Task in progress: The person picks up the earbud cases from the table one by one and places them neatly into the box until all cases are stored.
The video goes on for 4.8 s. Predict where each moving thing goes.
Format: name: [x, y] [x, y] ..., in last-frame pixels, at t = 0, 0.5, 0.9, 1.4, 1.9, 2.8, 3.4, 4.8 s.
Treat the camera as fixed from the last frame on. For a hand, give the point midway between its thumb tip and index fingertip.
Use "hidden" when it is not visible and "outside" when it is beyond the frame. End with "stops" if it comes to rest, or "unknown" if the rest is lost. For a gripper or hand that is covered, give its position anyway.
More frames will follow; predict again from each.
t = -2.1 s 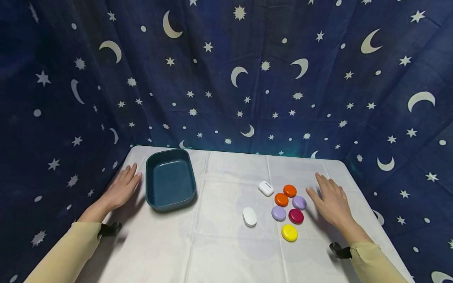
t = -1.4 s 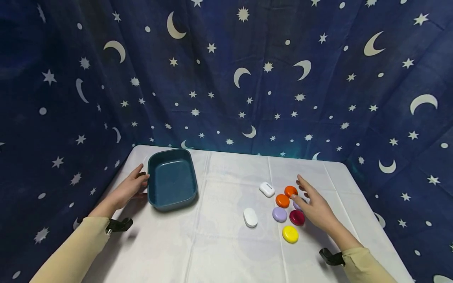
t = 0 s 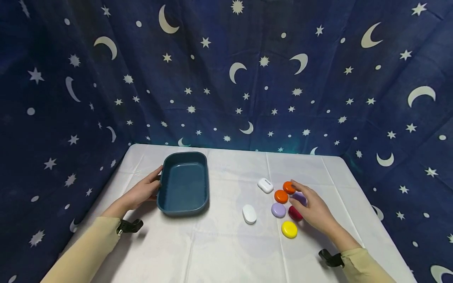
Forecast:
dark teal plastic box: [183, 184] [198, 191] [209, 193] stops
lavender round earbud case: [299, 198] [299, 198] [299, 198] [299, 198] [299, 198] [299, 198] [304, 191] [215, 178]
left hand: [162, 174] [177, 179] [189, 180] stops
right hand: [293, 192] [299, 191] [305, 191] [308, 194] [306, 199] [301, 200] [306, 192] [216, 180]

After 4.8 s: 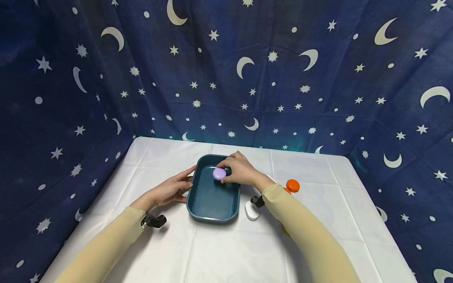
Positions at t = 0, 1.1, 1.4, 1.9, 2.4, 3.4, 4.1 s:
lavender round earbud case: [219, 174] [219, 186] stops
orange round earbud case: [293, 186] [293, 186] [293, 186] [293, 186] [293, 185] [293, 184] [276, 172]
right hand: [220, 176] [267, 167] [292, 172] [297, 183] [296, 185] [294, 186] [277, 174]

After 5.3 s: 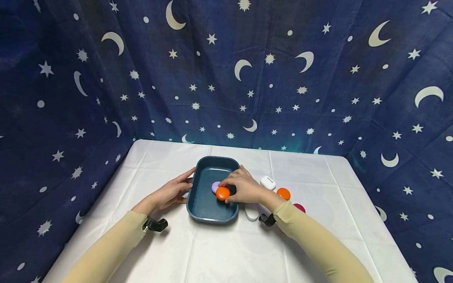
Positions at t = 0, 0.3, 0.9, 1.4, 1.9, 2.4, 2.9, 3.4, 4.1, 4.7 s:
crimson round earbud case: [300, 208] [300, 208] [300, 208] [300, 208] [300, 208] [300, 208] [299, 210] [299, 209] [269, 182] [227, 182]
right hand: [223, 195] [224, 193] [259, 175] [283, 182] [297, 200] [298, 210] [298, 212] [298, 211] [270, 184] [227, 184]

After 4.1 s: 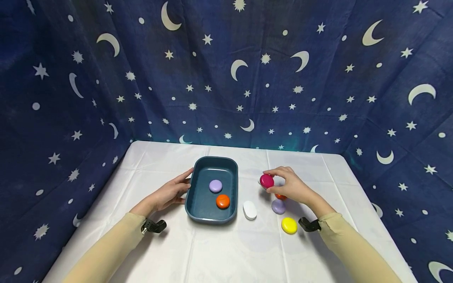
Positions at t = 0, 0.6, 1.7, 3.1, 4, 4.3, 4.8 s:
crimson round earbud case: [267, 181] [225, 181] [206, 199] stops
right hand: [267, 183] [225, 184] [225, 180] [283, 193] stops

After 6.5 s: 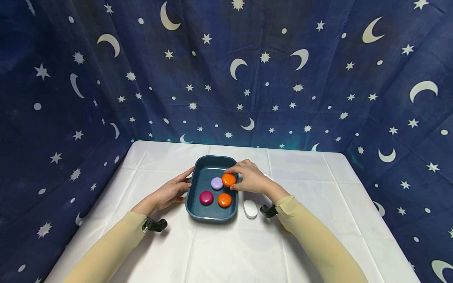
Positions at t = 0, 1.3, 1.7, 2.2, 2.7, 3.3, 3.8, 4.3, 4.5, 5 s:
white rectangular earbud case: [266, 181] [266, 181] [266, 181] [266, 181] [266, 180] [265, 180] [262, 172] [233, 170] [226, 178] [215, 193]
right hand: [229, 181] [272, 181] [270, 182] [270, 182] [269, 182] [269, 182] [264, 175] [236, 173] [228, 181] [227, 178]

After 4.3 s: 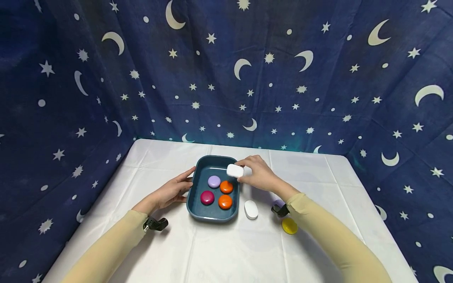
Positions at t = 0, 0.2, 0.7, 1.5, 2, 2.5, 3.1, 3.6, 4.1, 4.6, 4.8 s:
white rectangular earbud case: [235, 171] [227, 179] [216, 193] stops
yellow round earbud case: [290, 226] [290, 226] [290, 226] [290, 226] [290, 226] [290, 226] [291, 225] [291, 225] [289, 219] [258, 194] [241, 188]
right hand: [238, 174] [230, 181] [228, 178] [270, 185] [287, 206] [294, 226] [292, 229] [291, 228] [289, 223] [258, 197] [241, 191]

